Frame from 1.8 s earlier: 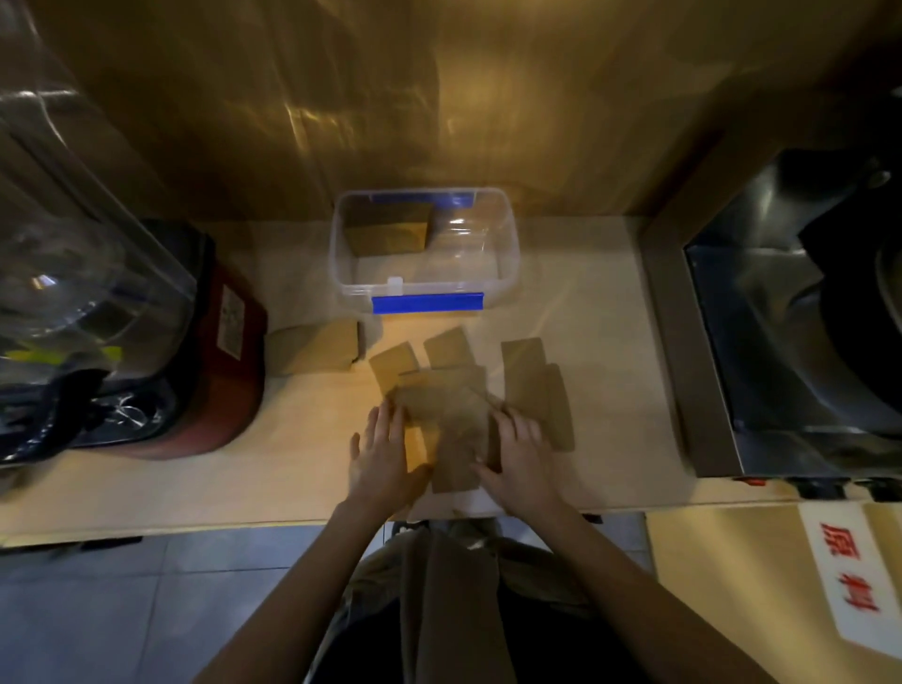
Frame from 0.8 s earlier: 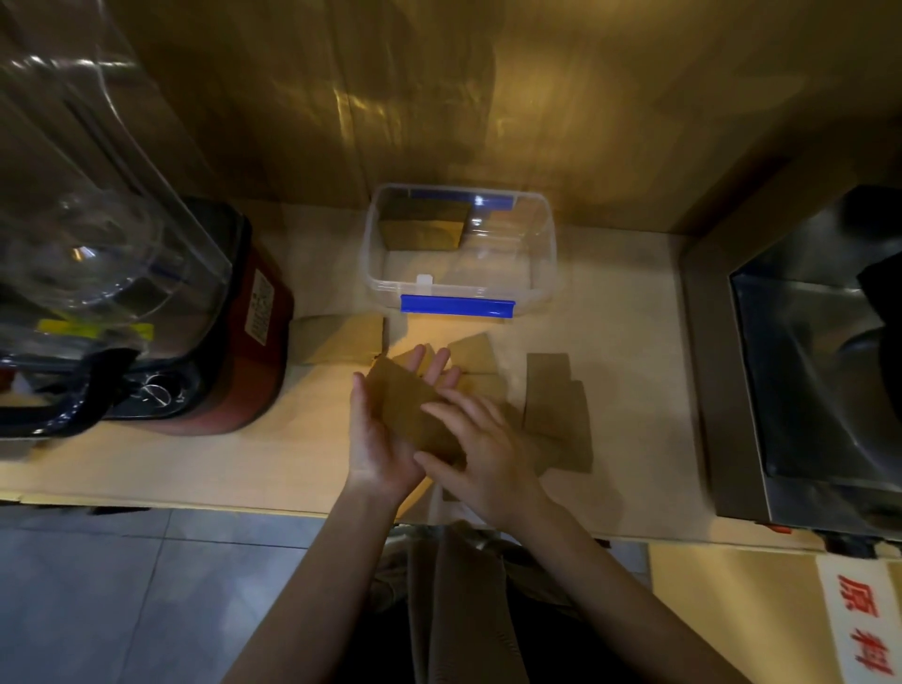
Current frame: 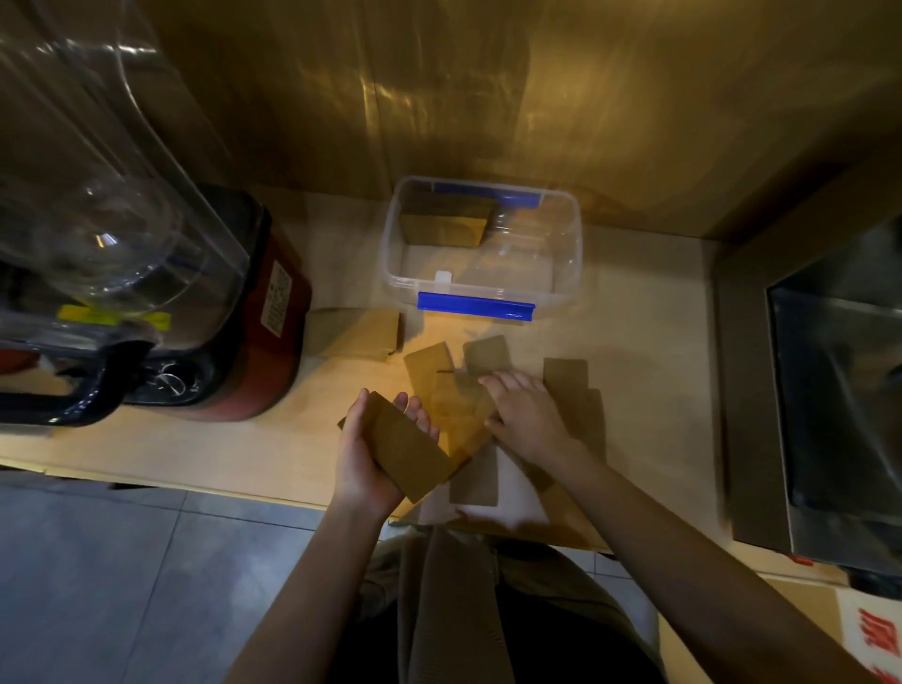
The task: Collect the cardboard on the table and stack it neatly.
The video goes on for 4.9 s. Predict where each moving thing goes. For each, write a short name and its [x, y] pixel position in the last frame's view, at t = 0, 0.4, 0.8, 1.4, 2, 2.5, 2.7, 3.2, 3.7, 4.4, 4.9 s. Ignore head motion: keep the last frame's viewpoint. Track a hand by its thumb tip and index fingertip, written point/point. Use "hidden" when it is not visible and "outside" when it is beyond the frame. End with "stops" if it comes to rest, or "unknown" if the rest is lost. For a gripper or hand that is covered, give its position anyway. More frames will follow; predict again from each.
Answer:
gathered stack of brown cardboard sleeves: [399, 444] [438, 436] [467, 438] [462, 450] [466, 437] [406, 469] [401, 473] [401, 470] [408, 455] [407, 449] [389, 435]
flat brown cardboard sleeve: [475, 474] [475, 474] [475, 474] hidden hidden [473, 454] [469, 450] [486, 423] hidden hidden hidden
left hand: [371, 389]/[410, 392] [412, 376]/[452, 381] [448, 373]/[486, 381] [447, 384]/[483, 390] [463, 393]/[491, 402] [396, 414]/[416, 426] [388, 416]/[412, 426] [388, 415]/[414, 421] [394, 401]/[420, 409] [386, 398]/[419, 402] [375, 410]/[416, 402]
right hand: [485, 411]/[478, 368] [543, 408]/[578, 395] [544, 413]/[591, 405] [535, 408]/[575, 397] [465, 482]/[483, 433] [470, 464]/[498, 440] [452, 482]/[491, 431] [468, 459]/[506, 418] [477, 400]/[504, 371] [465, 394]/[490, 359] [395, 484]/[408, 425]

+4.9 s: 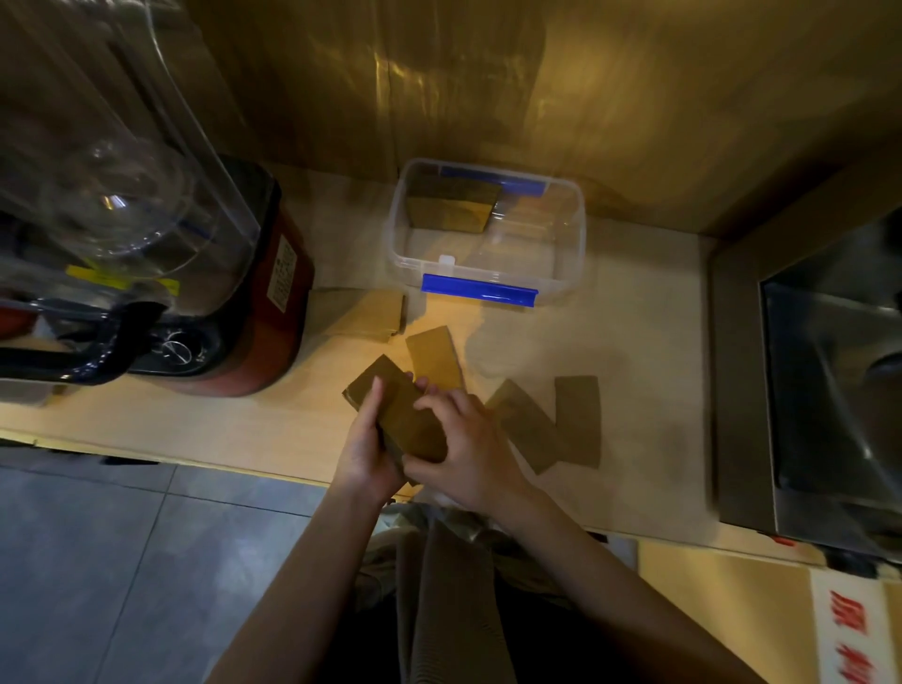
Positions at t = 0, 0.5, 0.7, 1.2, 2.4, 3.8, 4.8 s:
gathered stack of brown cardboard sleeves: [396, 409] [374, 437] [368, 442] [382, 440] [477, 432] [481, 427] [462, 429]
flat brown cardboard sleeve: [578, 419] [578, 419] [578, 419] [578, 419] [578, 419] [570, 397] hidden
left hand: [387, 382]/[423, 378] [360, 390]/[383, 391] [352, 394]/[378, 395] [367, 393]/[395, 392] [487, 396]/[501, 397] [486, 392]/[500, 382] [460, 395]/[476, 371]
right hand: [401, 457]/[413, 401] [435, 392]/[447, 370] [413, 398]/[448, 369] [433, 400]/[452, 368] [536, 430]/[538, 405] [551, 409]/[590, 402] [487, 458]/[493, 414]

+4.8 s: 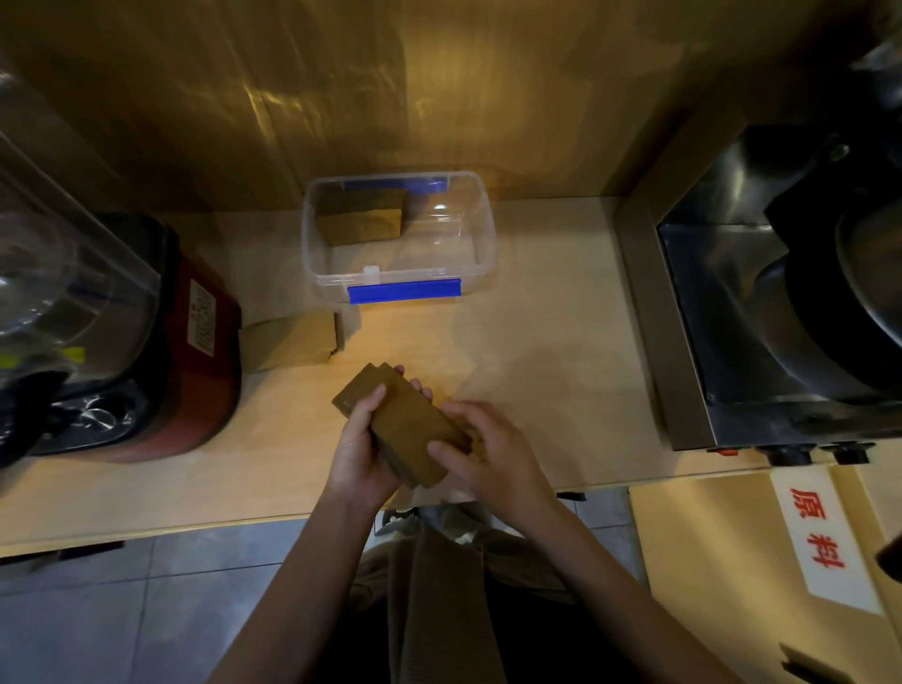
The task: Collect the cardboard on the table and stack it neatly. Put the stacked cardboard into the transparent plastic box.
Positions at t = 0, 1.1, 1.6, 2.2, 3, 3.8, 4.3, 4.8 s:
gathered stack of brown cardboard sleeves: [403, 423] [443, 397] [446, 392] [445, 389] [305, 335] [304, 332] [309, 335] [328, 355]
left hand: [389, 390]/[408, 366] [430, 409]/[411, 380] [422, 406]/[399, 362] [416, 403]/[393, 370] [261, 337]/[266, 355] [284, 345]/[243, 348] [289, 346]/[247, 344] [315, 366]/[263, 359]
right hand: [431, 443]/[434, 402] [475, 407]/[471, 379] [474, 403]/[474, 371] [474, 394]/[482, 364] [335, 330]/[339, 326] [327, 321]/[316, 314] [327, 325]/[323, 319] [347, 343]/[346, 337]

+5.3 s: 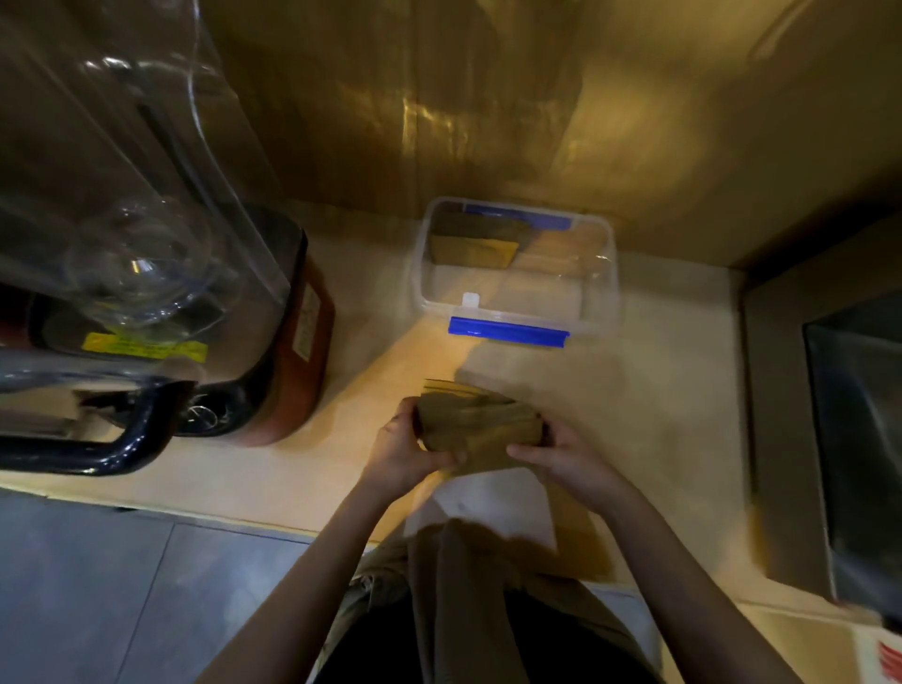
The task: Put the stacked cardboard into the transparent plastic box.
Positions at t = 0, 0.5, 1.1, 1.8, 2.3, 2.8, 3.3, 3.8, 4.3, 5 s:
gathered stack of brown cardboard sleeves: [478, 427] [518, 462] [517, 453] [511, 444] [513, 427] [505, 285] [482, 260] stops
left hand: [465, 457]/[432, 404] [506, 492]/[478, 412] [512, 478]/[478, 406] [488, 469]/[465, 399] [482, 447]/[473, 389] [470, 309]/[465, 256] [449, 274]/[436, 230] [439, 278]/[433, 231] [440, 275]/[431, 225] [445, 283]/[434, 232]
right hand: [506, 451]/[504, 415] [525, 494]/[553, 442] [522, 478]/[561, 424] [530, 472]/[560, 420] [537, 466]/[546, 423] [536, 324]/[540, 272] [500, 291]/[510, 254] [487, 289]/[498, 258] [489, 287]/[496, 255] [529, 229]/[511, 247]

